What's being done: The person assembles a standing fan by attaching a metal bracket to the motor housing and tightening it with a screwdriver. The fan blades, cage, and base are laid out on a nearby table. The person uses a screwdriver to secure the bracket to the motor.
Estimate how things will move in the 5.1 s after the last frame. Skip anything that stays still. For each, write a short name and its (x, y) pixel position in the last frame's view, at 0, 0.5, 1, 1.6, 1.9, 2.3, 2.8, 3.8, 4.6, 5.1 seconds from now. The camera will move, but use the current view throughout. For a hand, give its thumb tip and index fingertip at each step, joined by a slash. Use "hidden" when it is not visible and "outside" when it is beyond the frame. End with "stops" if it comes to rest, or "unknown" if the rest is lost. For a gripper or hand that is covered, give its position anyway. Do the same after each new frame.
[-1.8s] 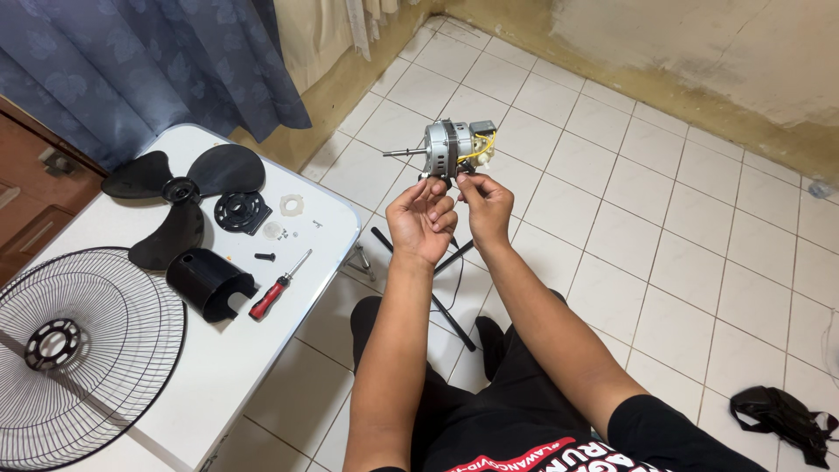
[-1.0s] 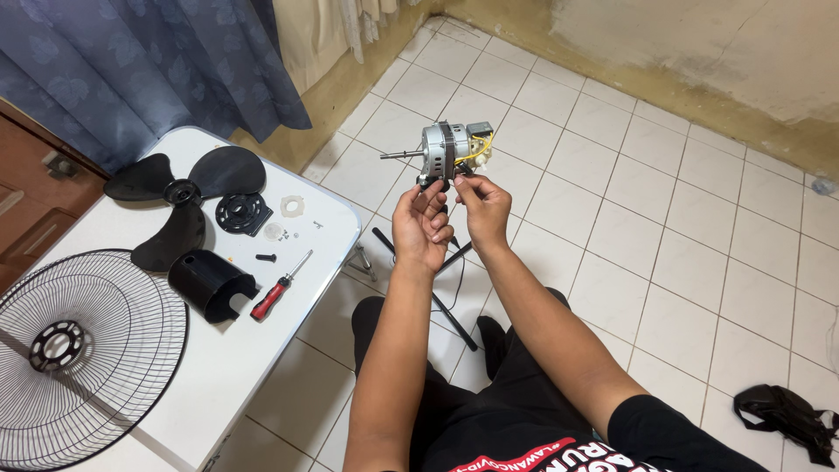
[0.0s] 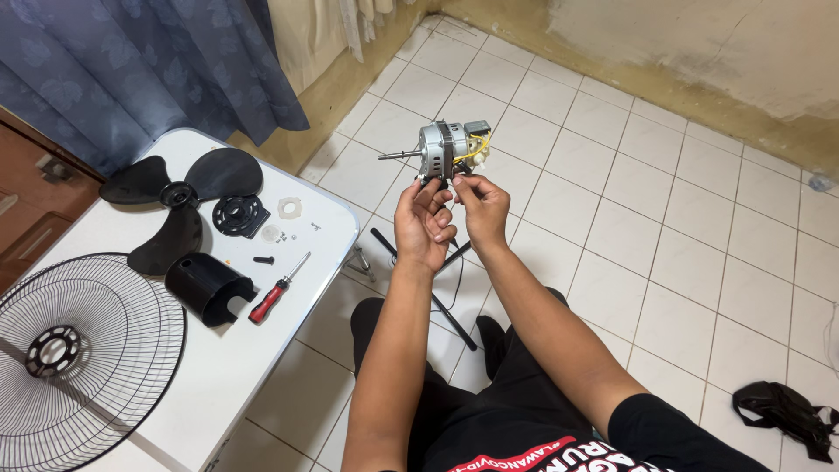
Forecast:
left hand: (416, 180)/(443, 177) (410, 189)/(438, 177) (413, 194)/(435, 183) (410, 192)/(438, 181) (412, 191)/(439, 181) (413, 192)/(440, 182) (418, 189)/(440, 182) (425, 187)/(439, 179) (365, 234)/(362, 221) (279, 306)/(263, 288)
right hand: (456, 180)/(453, 182) (458, 180)/(454, 181) (459, 181)/(455, 181) (458, 180)/(454, 182) (458, 181)/(455, 181) (458, 181)/(454, 181) (459, 182)/(455, 180) (458, 184)/(455, 178) (421, 230)/(418, 221) (316, 265)/(311, 256)

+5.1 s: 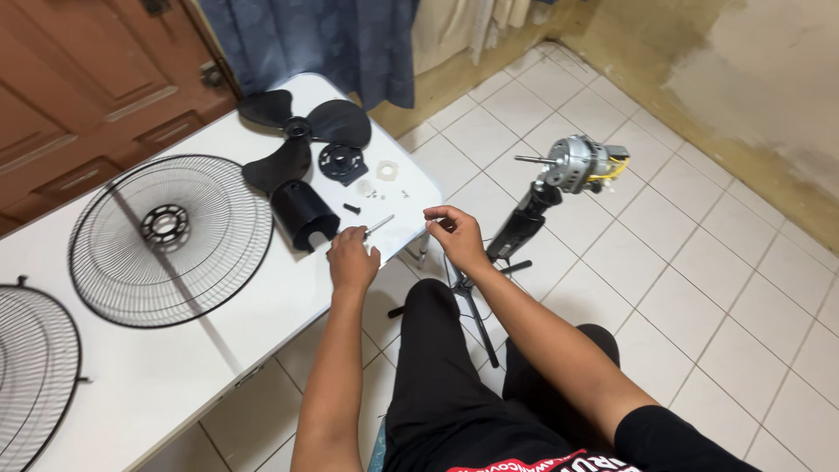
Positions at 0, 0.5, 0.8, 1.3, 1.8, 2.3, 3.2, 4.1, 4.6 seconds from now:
red and black screwdriver: (366, 235) (372, 229) (373, 232) (444, 221) (523, 232) (635, 235) (618, 252) (618, 243) (632, 238)
silver fan motor with yellow wires: (579, 164) (579, 164) (579, 164) (579, 164) (579, 164) (600, 162) (597, 172) stops
left hand: (373, 249)/(364, 228) (370, 251)/(363, 227) (365, 250)/(363, 232) (439, 241)/(436, 221) (520, 247)/(526, 226) (616, 185)/(595, 139) (609, 177)/(605, 140) (605, 177)/(600, 135) (601, 177)/(592, 133)
right hand: (427, 224)/(424, 214) (430, 228)/(428, 218) (437, 231)/(434, 220) (459, 242)/(463, 221) (512, 244)/(507, 241) (627, 249)/(624, 237) (624, 269)/(631, 247) (623, 259)/(630, 236) (641, 254)/(645, 229)

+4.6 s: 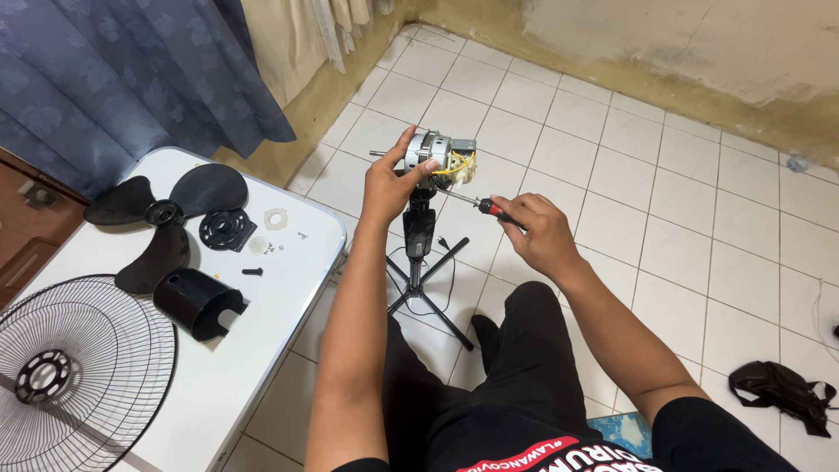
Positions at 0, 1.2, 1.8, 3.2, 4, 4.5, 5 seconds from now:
red and black screwdriver: (492, 207) (488, 191) (491, 190) (487, 199) (485, 202) (485, 204) (491, 195)
left hand: (437, 165)/(414, 127) (410, 175)/(403, 172) (412, 187)/(407, 186) (409, 183)/(414, 182) (407, 186)/(411, 187) (407, 186)/(411, 187) (413, 189)/(416, 193)
right hand: (501, 221)/(492, 199) (497, 199)/(502, 184) (514, 190)/(522, 184) (506, 207)/(519, 205) (502, 212)/(509, 214) (501, 222)/(517, 204) (503, 200)/(505, 194)

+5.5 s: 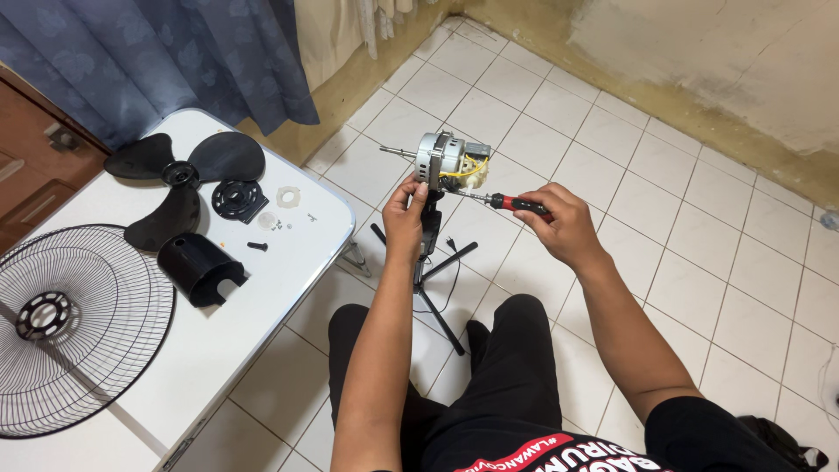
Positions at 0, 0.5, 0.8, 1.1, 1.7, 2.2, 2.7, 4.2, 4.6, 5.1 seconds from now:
right hand: (514, 214)/(520, 199) (508, 222)/(511, 207) (506, 223)/(515, 208) (505, 224)/(507, 222) (501, 223)/(503, 205) (506, 218)/(511, 204) (502, 211)/(506, 203) (502, 226)/(513, 214) (501, 235)/(512, 213) (505, 238)/(512, 213)

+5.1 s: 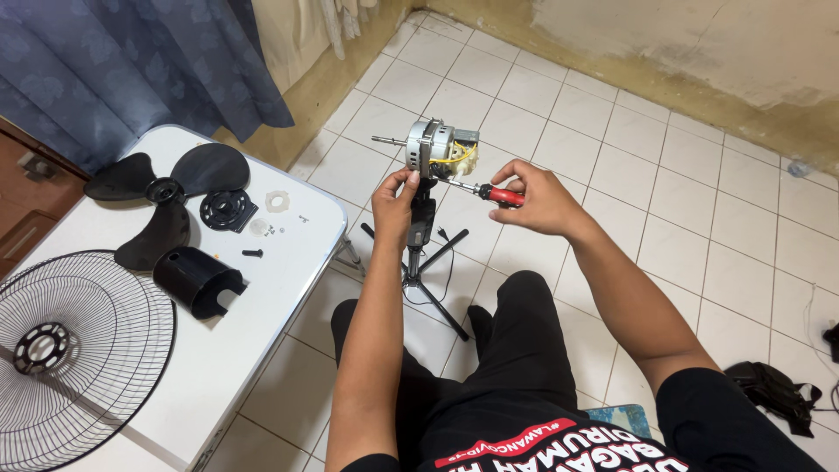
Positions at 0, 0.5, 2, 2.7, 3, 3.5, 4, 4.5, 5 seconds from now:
right hand: (496, 215)/(500, 190) (490, 206)/(490, 192) (485, 211)/(484, 195) (482, 207)/(477, 190) (481, 209)/(476, 190) (480, 207)/(474, 192) (480, 208)/(475, 188) (478, 211)/(473, 193) (474, 213)/(470, 191)

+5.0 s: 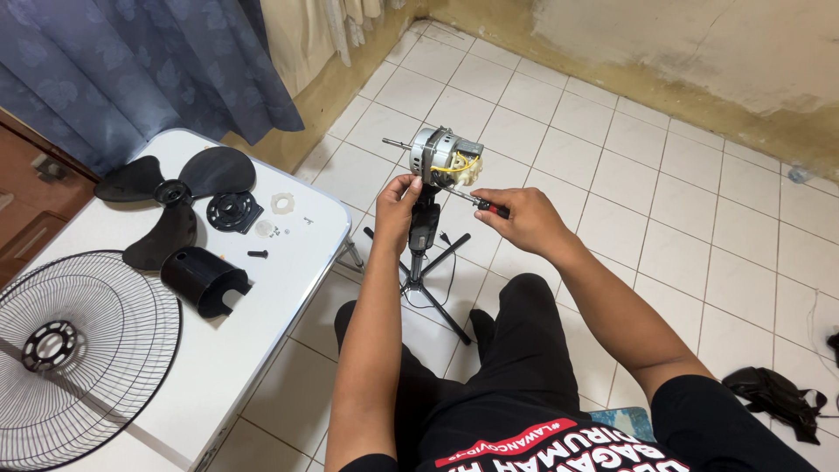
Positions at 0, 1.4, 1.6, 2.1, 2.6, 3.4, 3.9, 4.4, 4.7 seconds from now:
red and black screwdriver: (484, 203) (485, 191) (486, 192) (487, 195) (483, 202) (486, 203) (495, 207) (509, 182) (510, 187)
left hand: (420, 180)/(422, 182) (420, 179)/(421, 181) (419, 180)/(421, 181) (420, 181)/(421, 182) (421, 176)/(418, 179) (432, 164)/(413, 127) (432, 165)/(412, 128) (432, 167)/(429, 131) (432, 169)/(431, 135)
right hand: (477, 216)/(473, 195) (482, 204)/(475, 186) (480, 204)/(472, 187) (481, 208)/(475, 191) (478, 214)/(474, 195) (479, 214)/(474, 193) (490, 219)/(487, 197) (501, 191)/(499, 169) (501, 199)/(498, 175)

